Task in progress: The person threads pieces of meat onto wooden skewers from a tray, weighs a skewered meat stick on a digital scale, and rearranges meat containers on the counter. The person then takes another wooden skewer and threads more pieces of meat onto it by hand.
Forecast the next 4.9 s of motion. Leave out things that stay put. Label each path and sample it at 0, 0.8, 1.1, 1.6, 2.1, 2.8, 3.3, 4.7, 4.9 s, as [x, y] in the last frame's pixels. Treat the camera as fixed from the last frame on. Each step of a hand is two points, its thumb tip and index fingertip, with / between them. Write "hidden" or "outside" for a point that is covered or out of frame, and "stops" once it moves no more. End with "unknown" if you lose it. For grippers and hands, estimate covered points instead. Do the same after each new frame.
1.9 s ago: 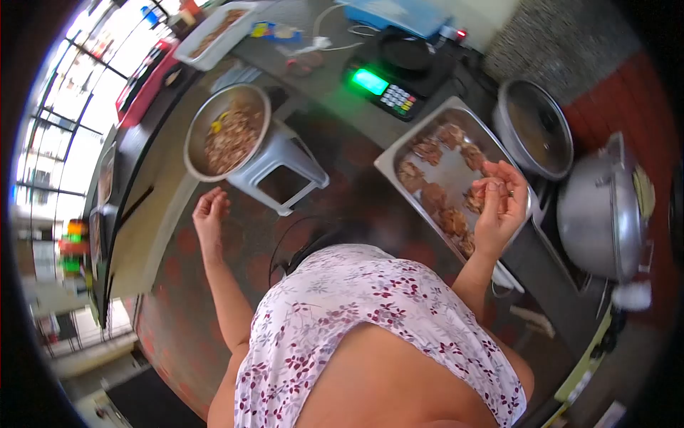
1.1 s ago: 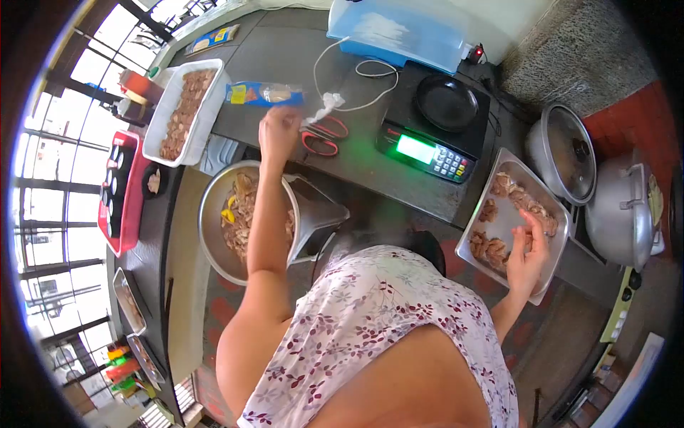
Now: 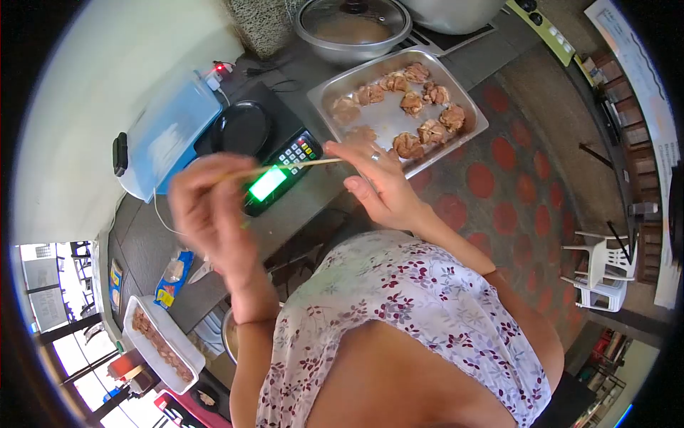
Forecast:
wooden skewer: [286, 167] [505, 99] [494, 107] [454, 110] [451, 113] [449, 112] [447, 116] [455, 119] [457, 120]
brown raw meat piece: hidden [407, 81] [409, 80] [421, 84] [421, 89] [419, 92] [429, 92] [434, 98] [435, 97]
left hand: [224, 171]/[223, 167] [420, 99]/[409, 98] [415, 82]/[410, 85] [428, 77]/[411, 71] [425, 81]/[408, 75] [412, 75]/[424, 85] [427, 79]/[430, 79] [430, 74]/[428, 75] [433, 77]/[431, 76]
right hand: [350, 175]/[335, 146] [514, 122]/[505, 116] [504, 114]/[493, 107] [477, 135]/[466, 116] [472, 138]/[463, 118] [466, 133]/[458, 114] [464, 138]/[455, 119] [468, 137]/[461, 119] [468, 136]/[461, 117]

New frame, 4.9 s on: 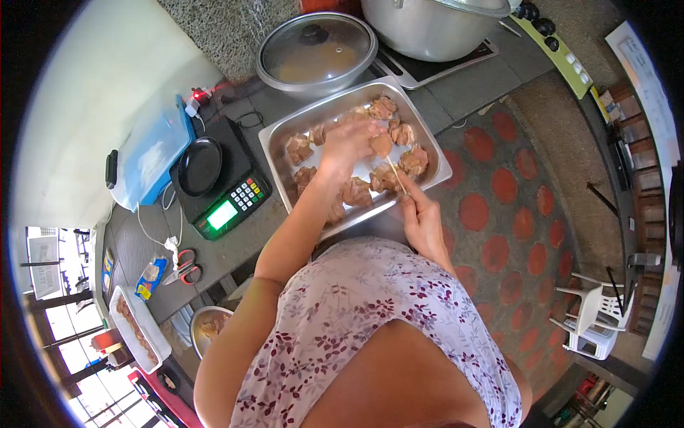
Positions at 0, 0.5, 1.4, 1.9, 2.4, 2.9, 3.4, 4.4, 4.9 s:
wooden skewer: [397, 175] [393, 173] [386, 171] [381, 156] [365, 134] [363, 119] [368, 121] [426, 152] [418, 150]
brown raw meat piece: [382, 144] [380, 144] [373, 144] [379, 148] [371, 142] [376, 147] [380, 150] [438, 184] [433, 184]
left hand: [375, 124]/[378, 120] [375, 125]/[376, 120] [365, 121]/[382, 129] [373, 131]/[388, 136] [359, 118]/[375, 125] [386, 151]/[394, 149] [381, 152]/[393, 156] [374, 144]/[371, 141] [368, 127]/[366, 121]
right hand: [407, 194]/[403, 172] [403, 194]/[397, 173] [396, 188]/[390, 167] [391, 173]/[385, 159] [386, 176]/[380, 179] [387, 166]/[381, 169] [387, 171]/[380, 176] [444, 196]/[433, 201] [440, 195]/[429, 200]

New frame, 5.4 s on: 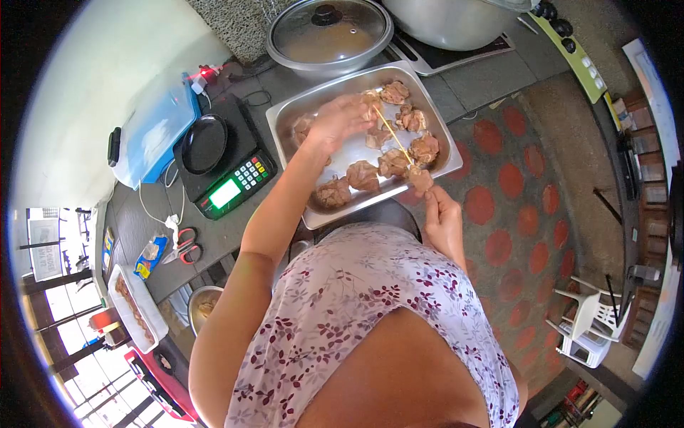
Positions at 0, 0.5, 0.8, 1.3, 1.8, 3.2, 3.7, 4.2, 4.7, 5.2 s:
wooden skewer: [398, 143] [398, 148] [396, 151] [395, 151] [395, 150] [386, 123] [383, 126] [380, 128] stops
brown raw meat piece: [420, 179] [419, 184] [416, 185] [413, 185] [412, 182] [408, 200] [404, 201] [402, 201] [400, 201] [396, 200]
left hand: [365, 101]/[370, 99] [365, 102]/[369, 97] [369, 99]/[361, 94] [369, 104]/[359, 97] [368, 98]/[365, 97] [365, 78]/[379, 80] [368, 85]/[384, 93] [361, 83]/[383, 92] [365, 88]/[383, 91] [364, 91]/[382, 97]
right hand: [431, 190]/[423, 195] [428, 196]/[421, 196] [426, 196]/[419, 197] [424, 195]/[417, 196] [420, 192]/[411, 192] [389, 136]/[384, 135] [389, 135]/[384, 126] [387, 137]/[381, 127] [388, 140]/[380, 128] [385, 143]/[374, 129]

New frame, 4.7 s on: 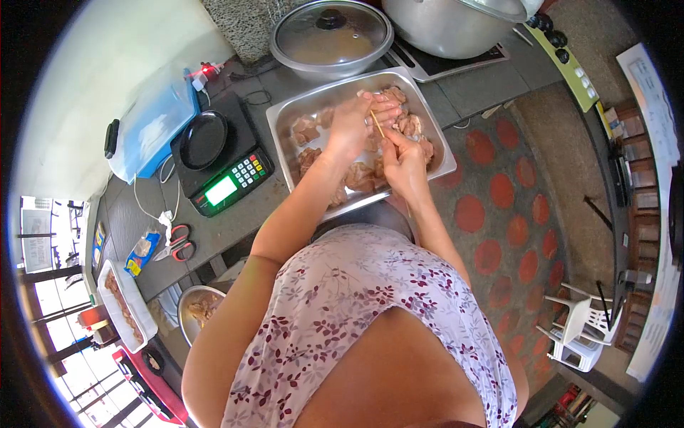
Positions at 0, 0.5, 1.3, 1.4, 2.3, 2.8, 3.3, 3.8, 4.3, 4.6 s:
wooden skewer: [382, 132] [378, 134] [374, 135] [374, 133] [374, 134] [377, 135] [374, 129] [378, 119] [375, 122] [376, 103]
brown raw meat piece: [397, 200] [392, 199] [393, 200] [392, 199] [389, 199] [389, 199] [383, 150] [393, 151] [393, 151] [395, 136]
pink raw meat piece with white fat: [371, 105] [369, 107] [368, 113] [368, 111] [370, 117] [372, 120] [361, 95] [370, 92] [363, 97] [388, 115]
left hand: [366, 90]/[383, 94] [365, 93]/[382, 100] [358, 96]/[377, 104] [359, 96]/[377, 103] [365, 106]/[381, 115] [372, 109]/[385, 116] [353, 81]/[369, 86] [367, 77]/[384, 86] [360, 82]/[376, 91] [381, 101]/[400, 109]
right hand: [386, 141]/[379, 129] [383, 144]/[373, 130] [381, 142]/[374, 141] [379, 141]/[373, 139] [378, 136]/[373, 135] [379, 139]/[376, 139] [394, 155]/[380, 165] [396, 160]/[385, 164] [397, 160]/[391, 167] [400, 148]/[398, 155]

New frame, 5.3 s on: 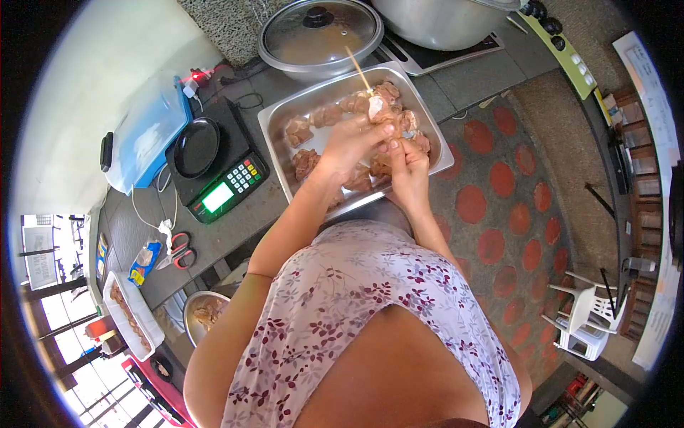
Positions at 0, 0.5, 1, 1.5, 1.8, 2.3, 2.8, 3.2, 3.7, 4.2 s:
wooden skewer: [370, 91] [370, 97] [378, 89] [414, 108] [424, 129] [415, 134] [409, 137] [410, 140] [420, 139] [403, 144]
brown raw meat piece: [390, 127] [391, 129] [396, 121] [426, 130] [436, 155] [432, 168] [428, 170] [428, 174] [438, 176] [426, 180]
pink raw meat piece with white fat: [379, 108] [380, 111] [385, 101] [418, 112] [427, 137] [423, 149] [418, 151] [419, 156] [430, 156] [415, 162]
small raw meat piece: hidden hidden hidden hidden hidden hidden hidden [363, 106] [377, 120] [368, 111]
left hand: [389, 123]/[391, 118] [391, 132]/[393, 124] [391, 109]/[393, 111] [368, 107]/[367, 104] [365, 118]/[355, 110] [371, 109]/[375, 102] [367, 104]/[366, 103] [363, 105]/[369, 106] [380, 122]/[373, 118] [371, 99]/[375, 104]
right hand: [393, 139]/[383, 146] [398, 145]/[385, 153] [405, 135]/[394, 140] [434, 141]/[425, 142] [445, 165]/[435, 167] [441, 178]/[430, 181] [437, 180]/[426, 184] [437, 183]/[427, 186] [447, 187]/[436, 189] [436, 190]/[426, 194]

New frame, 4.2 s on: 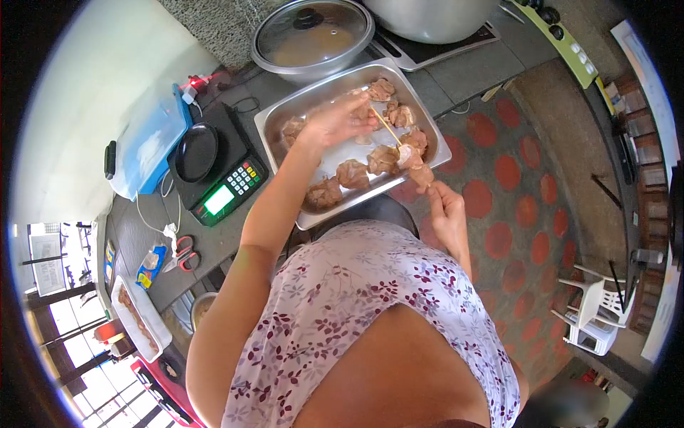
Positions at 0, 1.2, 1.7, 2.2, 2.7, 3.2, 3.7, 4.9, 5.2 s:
wooden skewer: [397, 140] [383, 144] [385, 143] [386, 139] [383, 139] [384, 143] [379, 142] stops
brown raw meat piece: [421, 175] [404, 176] [402, 173] [403, 170] [400, 171] [402, 172] [398, 170] stops
pink raw meat piece with white fat: [409, 157] [393, 158] [393, 156] [394, 152] [391, 152] [391, 154] [386, 153] stops
left hand: [363, 97]/[368, 101] [359, 92]/[357, 84] [367, 94]/[364, 83] [348, 86]/[382, 94] [362, 95]/[371, 93] [369, 104]/[379, 108] [350, 94]/[364, 99] stops
right hand: [431, 185]/[422, 190] [414, 188]/[406, 189] [411, 184]/[402, 184] [412, 183]/[404, 183] [409, 182]/[400, 181] [412, 183]/[403, 181] [408, 183]/[401, 184] [403, 183]/[396, 183] [400, 182]/[395, 179]

